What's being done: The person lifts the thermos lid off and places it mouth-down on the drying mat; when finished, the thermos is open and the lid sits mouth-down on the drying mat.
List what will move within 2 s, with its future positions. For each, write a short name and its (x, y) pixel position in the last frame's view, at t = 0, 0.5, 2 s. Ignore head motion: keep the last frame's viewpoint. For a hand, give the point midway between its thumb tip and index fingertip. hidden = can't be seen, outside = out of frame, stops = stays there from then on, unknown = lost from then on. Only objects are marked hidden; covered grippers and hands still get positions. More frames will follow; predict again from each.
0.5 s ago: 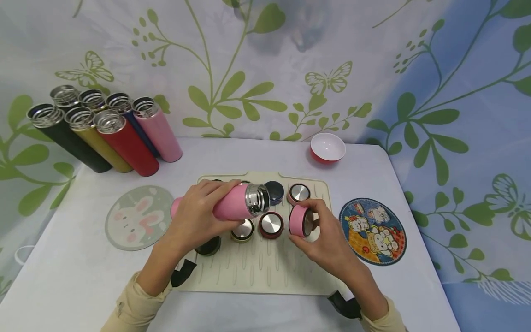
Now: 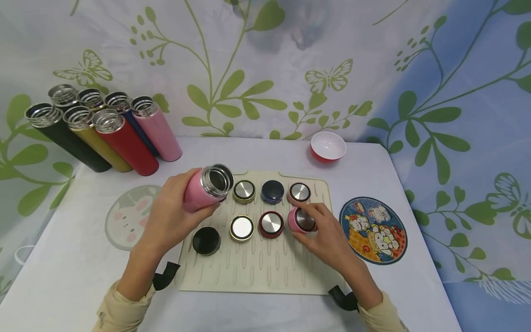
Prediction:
pink thermos bottle: (205, 189) (168, 175) (150, 150)
left hand: (211, 190) (177, 174) (146, 143)

